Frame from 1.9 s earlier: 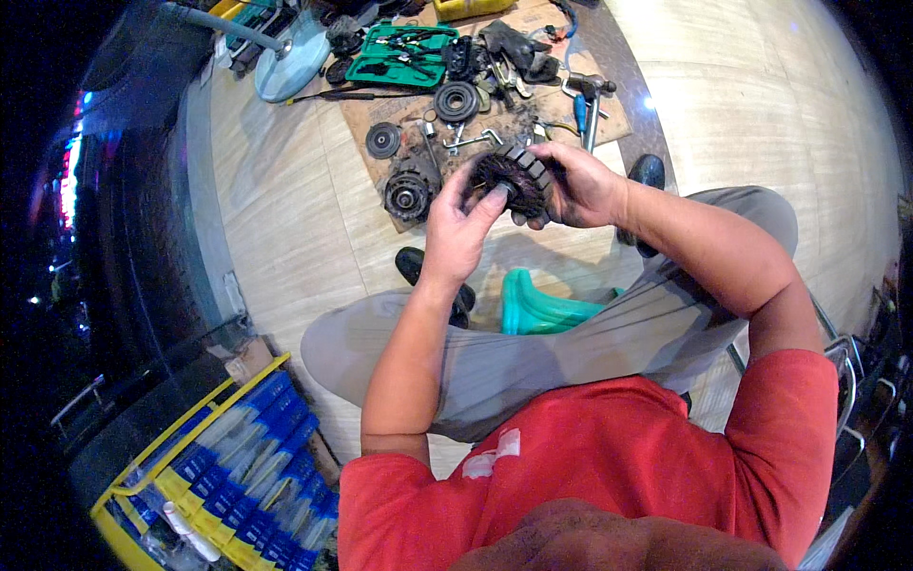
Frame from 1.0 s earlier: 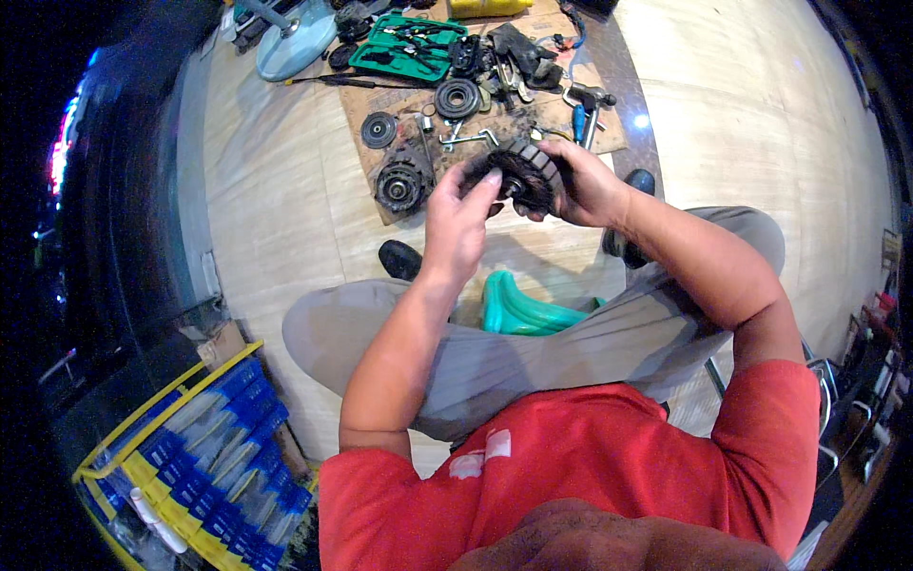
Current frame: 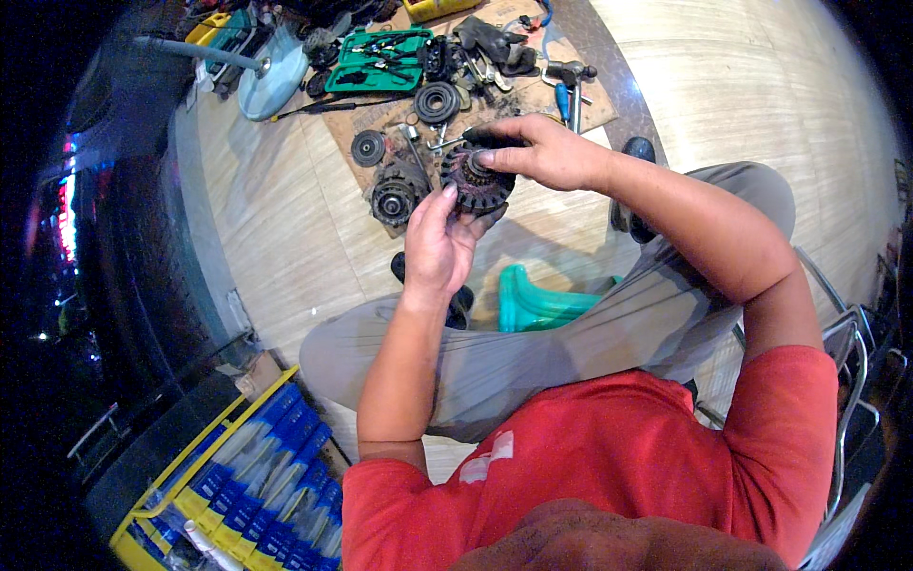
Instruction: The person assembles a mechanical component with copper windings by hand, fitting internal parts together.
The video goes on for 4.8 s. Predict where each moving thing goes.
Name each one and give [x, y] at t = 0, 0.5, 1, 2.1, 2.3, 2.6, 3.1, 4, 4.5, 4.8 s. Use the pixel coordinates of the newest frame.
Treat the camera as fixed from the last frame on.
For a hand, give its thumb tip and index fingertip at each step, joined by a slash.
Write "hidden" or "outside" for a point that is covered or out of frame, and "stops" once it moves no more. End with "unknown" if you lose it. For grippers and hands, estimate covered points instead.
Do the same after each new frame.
left hand: [450, 187]/[472, 169] [460, 199]/[470, 173] [460, 200]/[470, 167] [467, 194]/[457, 163] [466, 194]/[457, 163] [466, 195]/[459, 165] [469, 195]/[457, 164] [486, 203]/[447, 163] [473, 200]/[455, 158] [466, 201]/[449, 150]
right hand: [481, 162]/[470, 146] [486, 171]/[468, 143] [485, 170]/[469, 148] [494, 182]/[469, 144] stops

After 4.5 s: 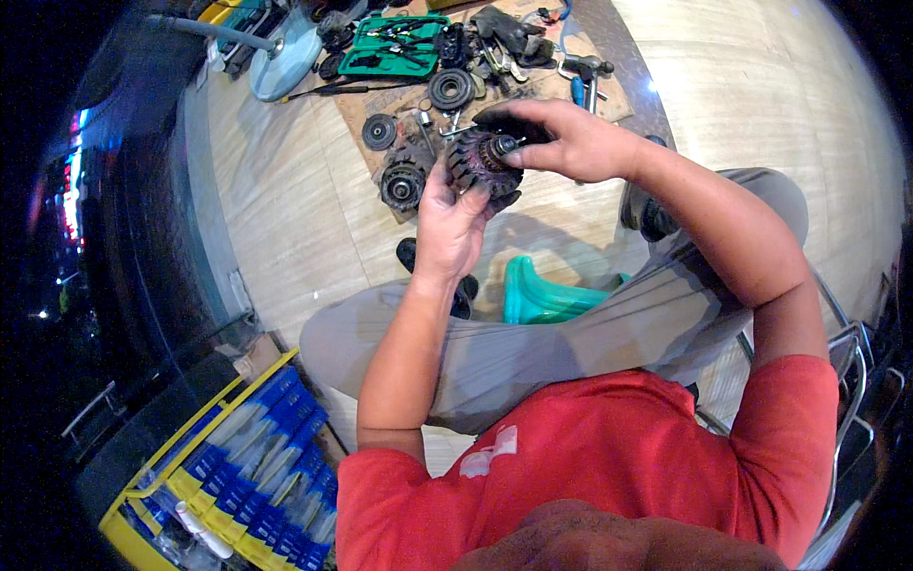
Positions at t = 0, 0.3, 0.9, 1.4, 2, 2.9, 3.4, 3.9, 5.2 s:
dark armature rotor with copper windings: [484, 163] [484, 162] [464, 158] [467, 158] [470, 164] [465, 160] [466, 160] [468, 164] [482, 172]
left hand: [487, 185]/[470, 143] [480, 185]/[465, 134] [419, 159]/[446, 129] [437, 160]/[438, 129] [452, 163]/[447, 136] [436, 162]/[436, 129] [449, 172]/[445, 131] [457, 175]/[447, 132] [451, 162]/[473, 147]
right hand: [512, 162]/[486, 119] [515, 167]/[485, 117] [508, 159]/[486, 108] [506, 184]/[511, 169] [513, 184]/[510, 174] [508, 175]/[508, 161] [494, 175]/[500, 184] [498, 179]/[498, 185] [519, 180]/[515, 170]

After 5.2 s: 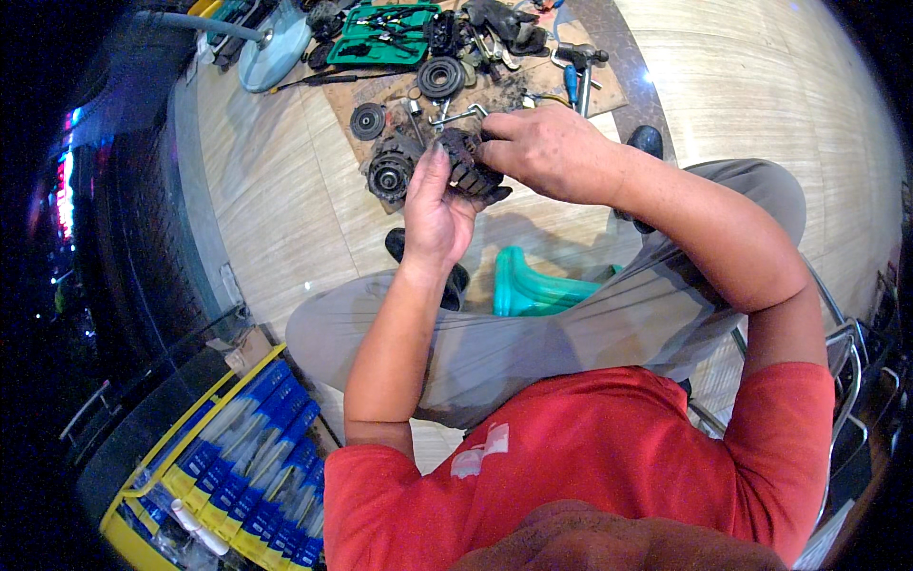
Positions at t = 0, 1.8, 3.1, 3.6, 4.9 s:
dark armature rotor with copper windings: [468, 161] [427, 160] [411, 174] [397, 161] [447, 168]
pliers with yellow-black handles: [546, 100] hidden [542, 104] [500, 46] [489, 133]
left hand: [436, 151]/[459, 135] [381, 160]/[427, 124] [369, 174]/[406, 145] [334, 166]/[393, 124] [395, 144]/[438, 117]
right hand: [506, 169]/[502, 159] [532, 118]/[534, 103] [542, 119]/[546, 105] [513, 27]/[491, 32] [520, 161]/[507, 141]

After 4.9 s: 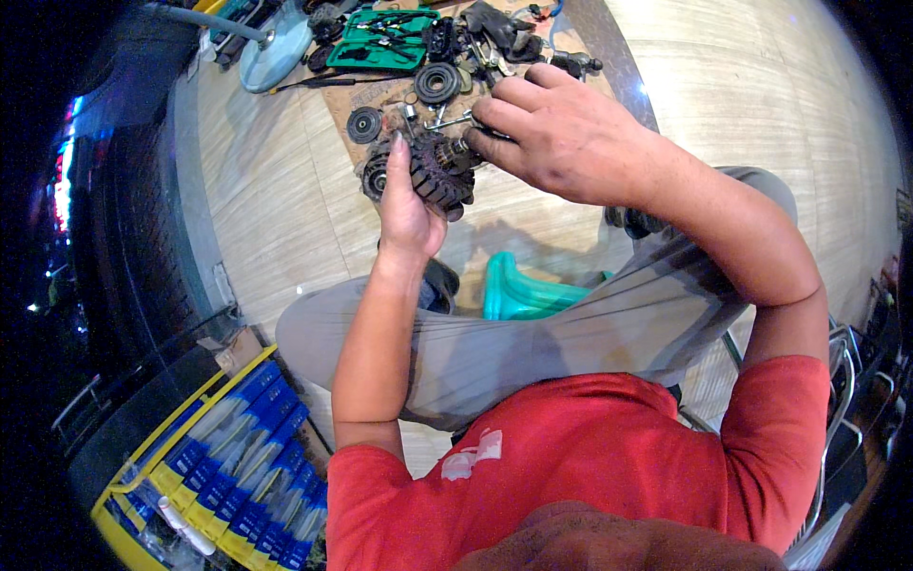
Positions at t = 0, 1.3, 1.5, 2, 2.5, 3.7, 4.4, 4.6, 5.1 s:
dark armature rotor with copper windings: [441, 168] [440, 181] [435, 179] [422, 158] [416, 157] [437, 166] [371, 152] [364, 156] [375, 152]
pliers with yellow-black handles: [482, 131] hidden hidden [583, 83] [540, 104] stops
left hand: [391, 143]/[434, 119] [406, 142]/[441, 141] [399, 143]/[435, 128] [379, 138]/[421, 116] [371, 142]/[416, 128] [421, 140]/[442, 139] [324, 163]/[368, 124] [318, 168]/[357, 128] [331, 160]/[358, 122]
right hand: [511, 160]/[499, 141] [503, 168]/[507, 157] [501, 163]/[500, 150] [585, 110]/[587, 105] [489, 76]/[500, 57] [472, 164]/[474, 151] [489, 180]/[488, 172] [500, 142]/[493, 132] [520, 123]/[512, 107]

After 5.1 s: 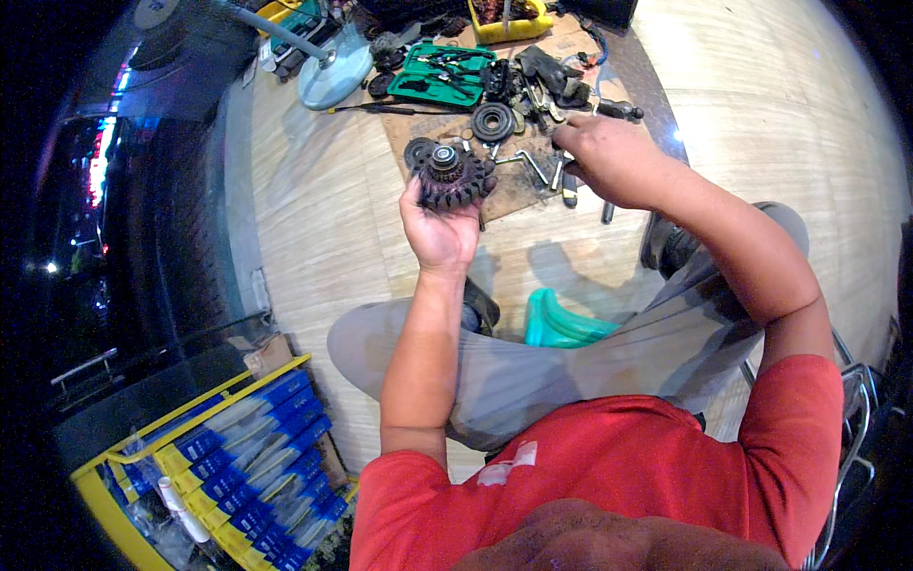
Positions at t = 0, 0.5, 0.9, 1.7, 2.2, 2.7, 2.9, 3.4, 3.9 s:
dark armature rotor with copper windings: [451, 177] [472, 179] [460, 179] [429, 173] [418, 175] [447, 176] [450, 176] [449, 177] [467, 176]
thin copper wire strand: hidden hidden hidden hidden hidden [532, 199] [534, 231] [532, 206] hidden
left hand: [410, 179]/[437, 147] [438, 180]/[447, 145] [426, 177]/[444, 148] [381, 182]/[419, 153] [373, 185]/[410, 152] [402, 179]/[440, 150] [403, 179]/[441, 150] [408, 178]/[439, 150] [425, 178]/[451, 148]
right hand: [580, 165]/[574, 150] [515, 207]/[510, 172] [522, 227]/[526, 219] [544, 252]/[546, 251] [570, 224]/[575, 211] [560, 229]/[534, 174] [522, 182]/[519, 189] [536, 162]/[522, 156] [523, 157]/[505, 180]

